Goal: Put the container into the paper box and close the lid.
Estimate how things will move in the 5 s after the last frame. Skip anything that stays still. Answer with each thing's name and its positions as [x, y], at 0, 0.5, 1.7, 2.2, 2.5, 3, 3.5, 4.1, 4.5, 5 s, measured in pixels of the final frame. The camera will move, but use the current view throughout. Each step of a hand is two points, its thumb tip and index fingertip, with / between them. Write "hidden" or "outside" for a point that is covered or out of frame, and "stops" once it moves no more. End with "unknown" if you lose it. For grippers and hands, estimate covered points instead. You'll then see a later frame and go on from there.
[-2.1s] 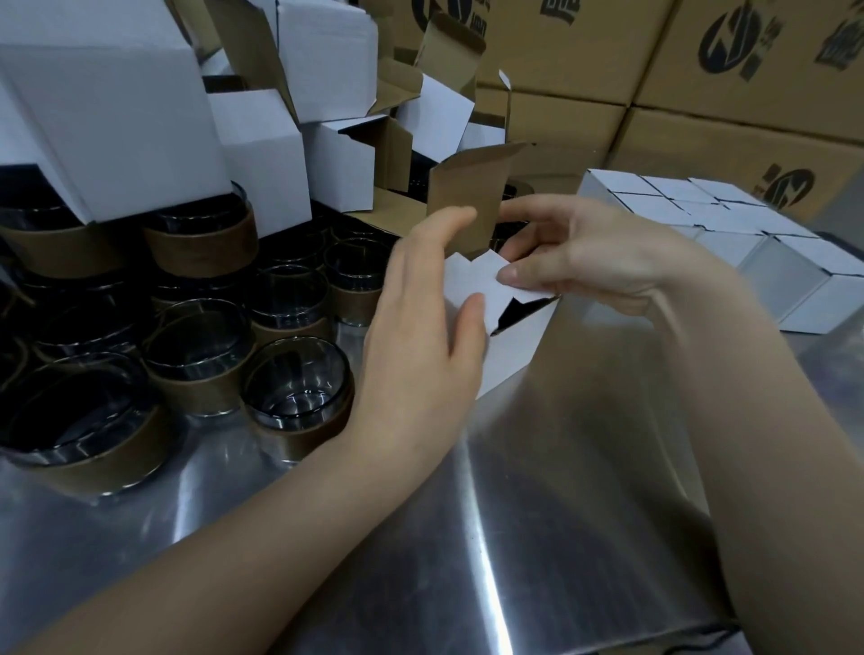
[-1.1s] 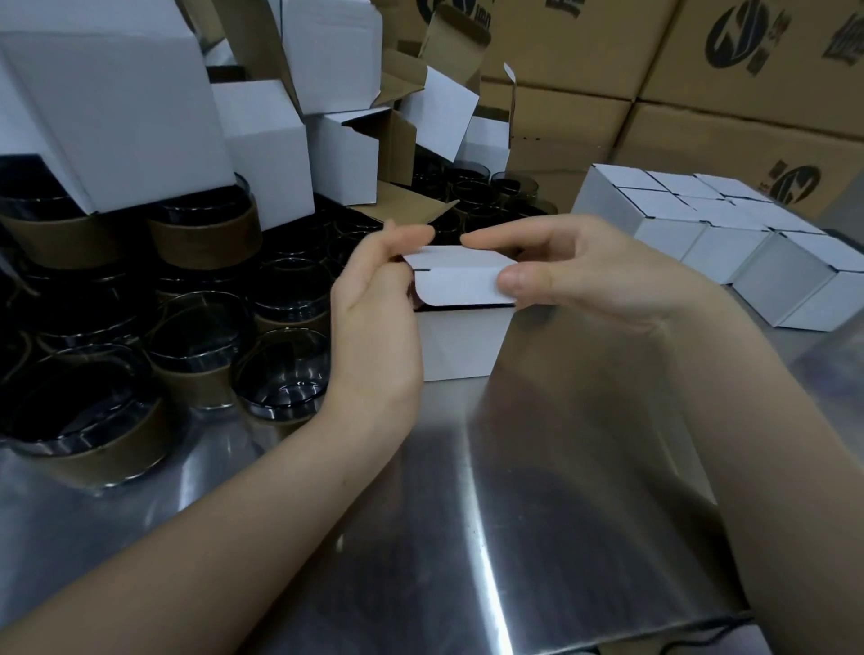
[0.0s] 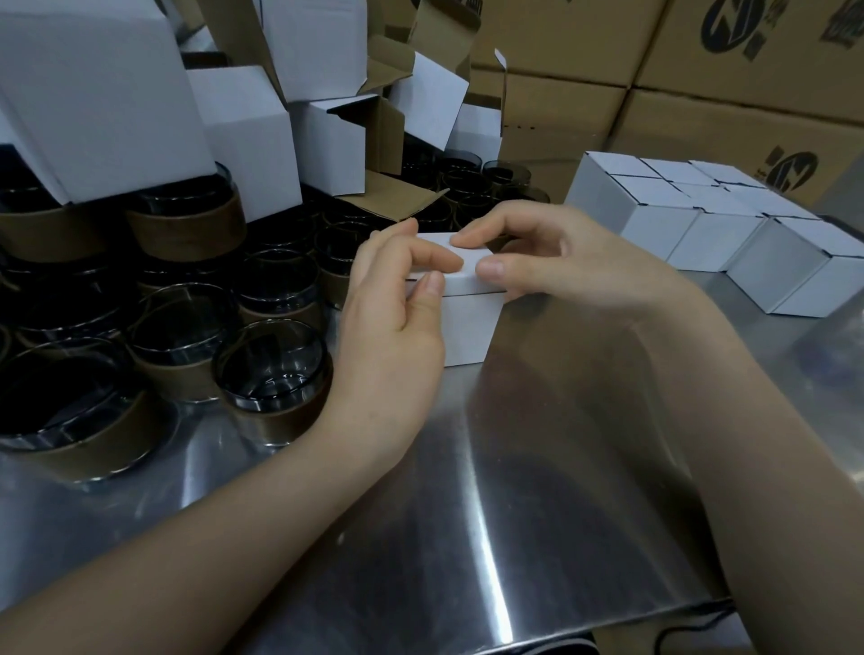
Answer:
small white paper box: [456, 300] [453, 300] [605, 322] [711, 266] [718, 261] [772, 236] stops
small white paper box: [344, 144] [344, 144] [344, 144] [344, 144] [344, 144] [344, 144] [344, 144] [386, 126] [481, 165] [488, 244]
left hand: [434, 278]/[463, 267] [423, 286]/[451, 251] [501, 336]/[526, 340] [506, 352]/[531, 362] [505, 355]/[529, 367] [505, 356]/[530, 367] [505, 357]/[530, 364] [510, 357]/[532, 363] [494, 326]/[532, 303] [522, 287]/[492, 193]
right hand: [475, 266]/[455, 248] [463, 279]/[453, 251] [619, 302]/[636, 280] [728, 243]/[722, 244] [742, 234]/[734, 229] [641, 197]/[624, 181] [415, 183]/[405, 180] [516, 104]/[513, 118] [644, 79]/[629, 53] [618, 64]/outside

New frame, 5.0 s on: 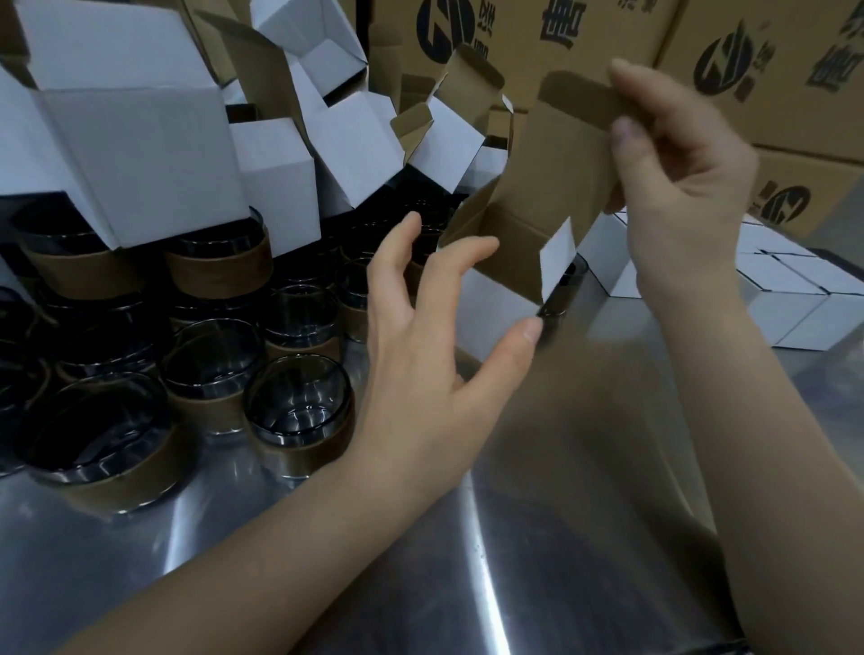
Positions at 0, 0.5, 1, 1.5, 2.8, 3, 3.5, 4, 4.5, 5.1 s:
small white paper box: [502, 284] [474, 335] [462, 333] [465, 328] [477, 326] [482, 329] [490, 340] [496, 343] [496, 347] [492, 351]
glass cup with brown sleeve: [567, 284] [567, 284] hidden hidden [582, 198] [585, 190] [507, 254] [502, 286] [509, 300] [503, 306]
left hand: [539, 330]/[510, 243] [500, 350]/[440, 232] [493, 350]/[400, 234] [473, 344]/[409, 264] [498, 346]/[415, 233] [498, 344]/[415, 231] [504, 348]/[427, 239] [505, 352]/[437, 240] [520, 361]/[461, 235] [512, 364]/[455, 241]
right hand: [623, 124]/[641, 48] [511, 168]/[558, 137] [496, 254]/[511, 241] [515, 286]/[514, 284] [604, 169]/[584, 161] [609, 158]/[552, 152] [531, 274]/[501, 191] [522, 313]/[474, 241] [528, 326]/[485, 259] [489, 335]/[465, 280]

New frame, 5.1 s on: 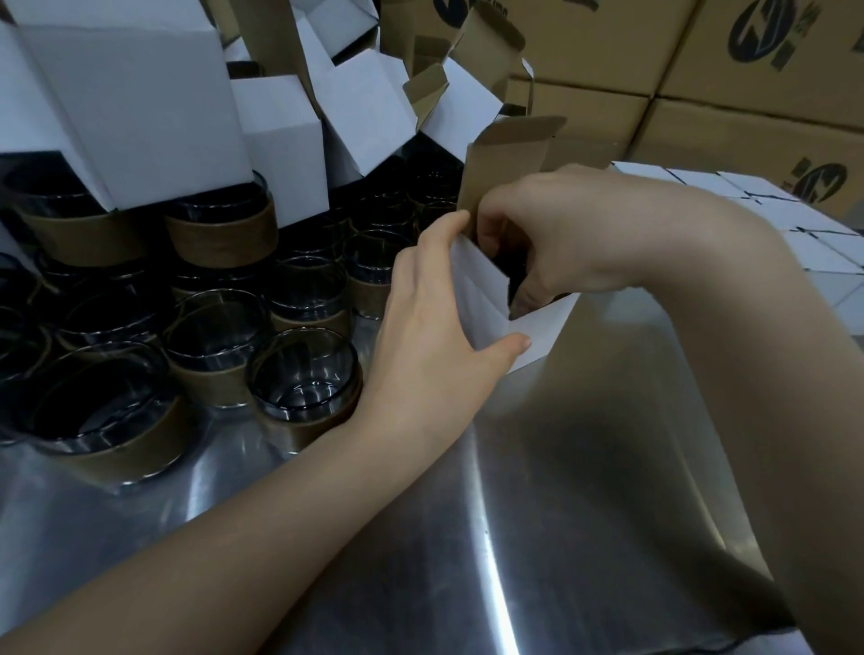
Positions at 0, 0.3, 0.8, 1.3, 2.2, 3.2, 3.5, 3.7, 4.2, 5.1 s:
small white paper box: [510, 324] [521, 321] [523, 305] [533, 321] [537, 322] [547, 312] [553, 314] stops
left hand: [529, 341]/[472, 209] [518, 328]/[460, 203] [503, 319]/[474, 221] [483, 279]/[494, 252] [477, 282]/[498, 251] [519, 293]/[518, 254] [508, 275]/[517, 254] [504, 278]/[517, 255] [501, 275]/[511, 254] [487, 274]/[518, 265]
right hand: [504, 311]/[481, 253] [494, 307]/[470, 239] [585, 207]/[545, 181] [513, 259]/[520, 188] [534, 261]/[502, 243] [542, 304]/[497, 251] [543, 296]/[504, 253] [549, 296]/[502, 251] [547, 292]/[501, 246] [535, 276]/[500, 259]

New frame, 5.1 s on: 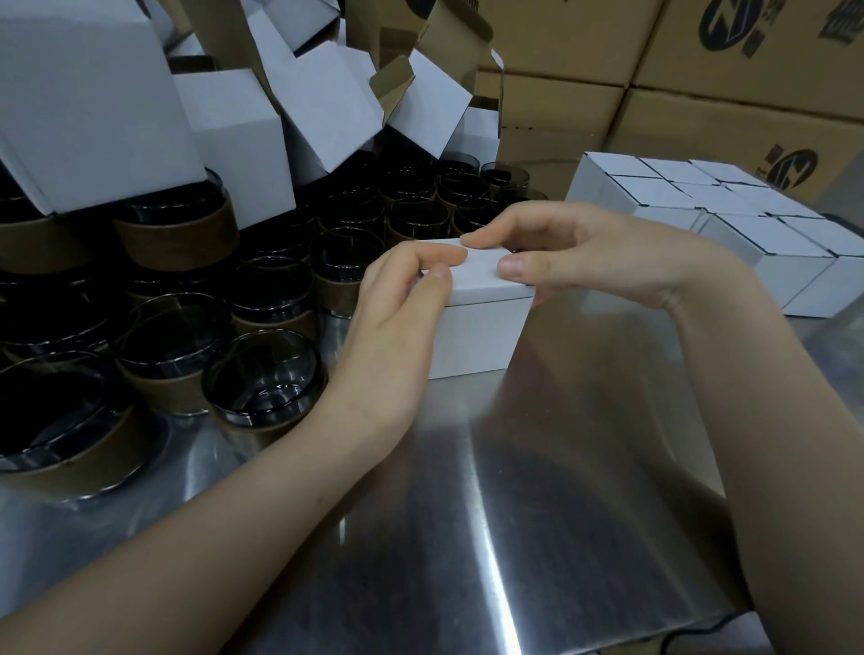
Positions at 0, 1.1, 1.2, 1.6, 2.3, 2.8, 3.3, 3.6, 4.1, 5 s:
small white paper box: [473, 311] [470, 310] [466, 310] [458, 309] [539, 293] [655, 267] [703, 246] stops
small white paper box: [332, 105] [332, 105] [332, 105] [332, 105] [332, 105] [332, 105] [332, 105] [332, 105] [335, 107] [438, 215]
left hand: [451, 269]/[483, 258] [424, 276]/[457, 258] [423, 274]/[456, 259] [419, 267]/[454, 260] [495, 327]/[519, 322] [529, 381]/[558, 393] [532, 385]/[560, 400] [529, 385]/[556, 395] [528, 383]/[551, 395] [402, 209]/[380, 121]
right hand: [502, 269]/[468, 253] [497, 250]/[462, 246] [497, 248]/[463, 245] [493, 243]/[462, 251] [552, 283]/[530, 231] [659, 250]/[652, 223] [603, 227]/[592, 176] [331, 143]/[355, 61] [310, 160]/[352, 60] [458, 280]/[459, 127]

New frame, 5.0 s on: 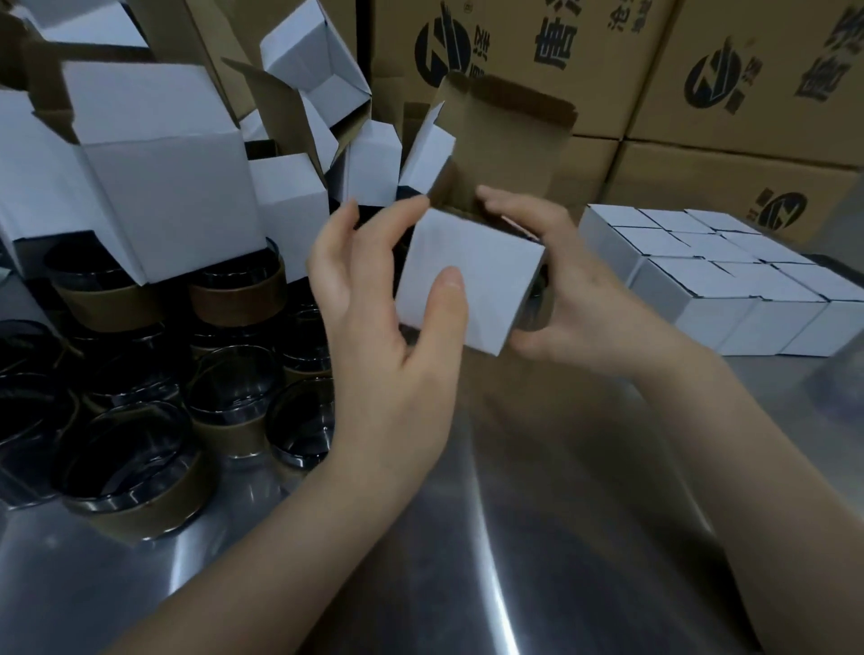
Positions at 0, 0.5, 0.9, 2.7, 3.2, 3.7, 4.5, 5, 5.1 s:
small white paper box: [468, 277] [471, 284] [458, 305] [438, 288] [482, 313] [495, 344] [494, 346] [504, 346] [505, 347]
glass cup with brown sleeve: hidden hidden hidden [511, 293] [553, 274] [609, 196] [517, 283] [519, 313] [520, 318]
left hand: [444, 279]/[425, 207] [482, 280]/[413, 150] [484, 310]/[438, 146] [495, 298]/[367, 174] [509, 356]/[439, 221] [527, 365]/[448, 247] [526, 372]/[452, 255] [526, 376]/[472, 256] [525, 377]/[472, 256]
right hand: [484, 331]/[485, 203] [481, 333]/[483, 204] [485, 358]/[466, 212] [493, 292]/[505, 274] [526, 263]/[556, 252] [635, 194]/[621, 187] [520, 306]/[498, 237] [505, 339]/[512, 273] [505, 346]/[513, 281]

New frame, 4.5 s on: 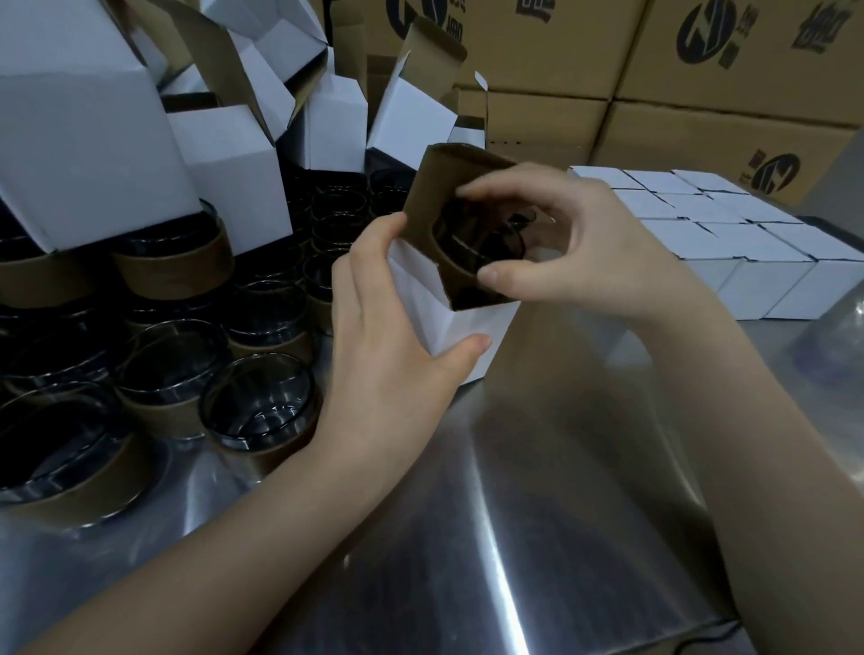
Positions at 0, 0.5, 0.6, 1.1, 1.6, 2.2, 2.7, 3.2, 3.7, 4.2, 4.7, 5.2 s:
small white paper box: [456, 313] [467, 313] [468, 315] [482, 314] [482, 314] [476, 317] [467, 320] [463, 333] stops
glass cup with brown sleeve: [479, 243] [481, 276] [482, 281] hidden hidden [484, 293] [473, 299] hidden hidden hidden hidden hidden
left hand: [491, 340]/[406, 214] [492, 345]/[427, 214] [492, 346]/[428, 214] [504, 355]/[467, 223] [501, 357]/[463, 219] [494, 347]/[436, 212] [477, 325]/[453, 242] [440, 302]/[398, 249] [422, 293]/[465, 270] [482, 342]/[458, 273] [477, 319]/[470, 268] [474, 320]/[482, 271]
right hand: [482, 269]/[458, 193] [466, 304]/[475, 234] [465, 312]/[475, 242] [486, 331]/[468, 263] [480, 328]/[453, 263] [472, 263]/[469, 231] [492, 256]/[492, 221] [478, 279]/[468, 244] [509, 272]/[461, 267] [510, 341]/[451, 274] [513, 318]/[462, 267] [497, 304]/[459, 272]

